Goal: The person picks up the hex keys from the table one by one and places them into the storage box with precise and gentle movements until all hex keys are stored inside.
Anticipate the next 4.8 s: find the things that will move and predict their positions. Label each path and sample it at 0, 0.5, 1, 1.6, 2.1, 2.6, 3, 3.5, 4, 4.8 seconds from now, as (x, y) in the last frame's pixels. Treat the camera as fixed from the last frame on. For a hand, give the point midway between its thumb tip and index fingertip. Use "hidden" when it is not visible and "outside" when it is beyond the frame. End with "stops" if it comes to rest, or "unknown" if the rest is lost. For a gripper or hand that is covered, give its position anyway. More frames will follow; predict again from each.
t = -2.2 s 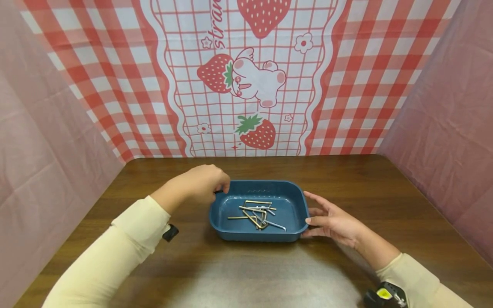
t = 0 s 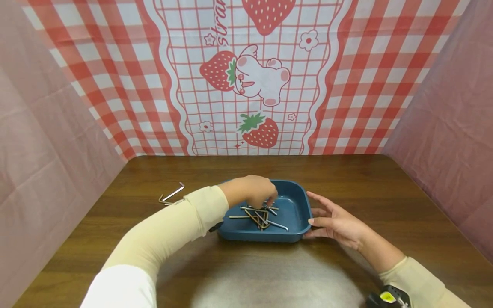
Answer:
left hand: (267, 204) (264, 207) (258, 209) (251, 204) (236, 201) (213, 198) (196, 200) (183, 204) (178, 206) (170, 208)

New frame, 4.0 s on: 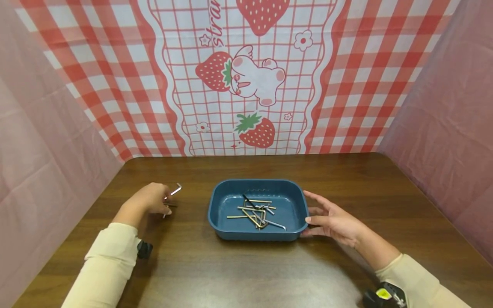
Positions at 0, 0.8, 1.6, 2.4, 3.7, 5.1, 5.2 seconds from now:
silver hex key: (164, 215) (165, 211) (167, 212) (183, 206) (217, 196) (262, 202) (263, 203)
left hand: (175, 207) (167, 209) (170, 213) (186, 206) (221, 196) (263, 200) (264, 201)

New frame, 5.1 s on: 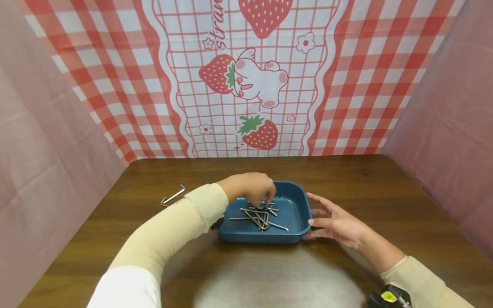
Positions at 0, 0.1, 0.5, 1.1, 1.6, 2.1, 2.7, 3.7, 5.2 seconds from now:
left hand: (265, 201) (267, 203) (270, 205) (269, 204) (265, 205) (257, 202) (247, 204) (204, 191) (176, 202)

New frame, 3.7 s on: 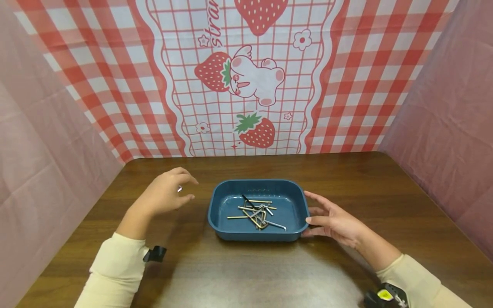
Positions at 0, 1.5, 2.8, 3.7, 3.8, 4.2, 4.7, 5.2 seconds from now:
gold hex key: (162, 205) (162, 205) hidden (171, 194) (173, 193) (186, 187) (206, 178) (235, 188)
left hand: (201, 190) (173, 202) (162, 205) (173, 196) (177, 194) (190, 190) (208, 180) (235, 187)

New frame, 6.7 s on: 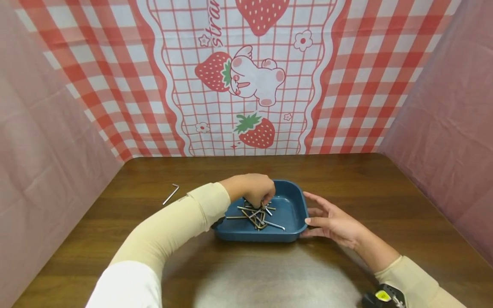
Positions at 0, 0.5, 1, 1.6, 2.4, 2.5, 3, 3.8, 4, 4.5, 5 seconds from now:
left hand: (265, 201) (272, 203) (266, 199) (257, 198) (232, 195) (227, 195) (205, 192) (185, 190) (183, 191) (181, 193) (181, 188)

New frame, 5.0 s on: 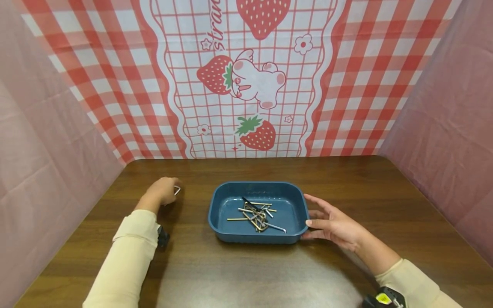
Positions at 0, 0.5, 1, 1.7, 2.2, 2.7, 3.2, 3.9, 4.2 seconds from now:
silver hex key: (176, 192) (176, 192) (177, 193) (179, 197) (188, 191) (209, 190) (231, 189) (260, 205) (267, 210)
left hand: (182, 190) (182, 192) (183, 193) (185, 194) (195, 190) (216, 189) (235, 190) (263, 203) (270, 209)

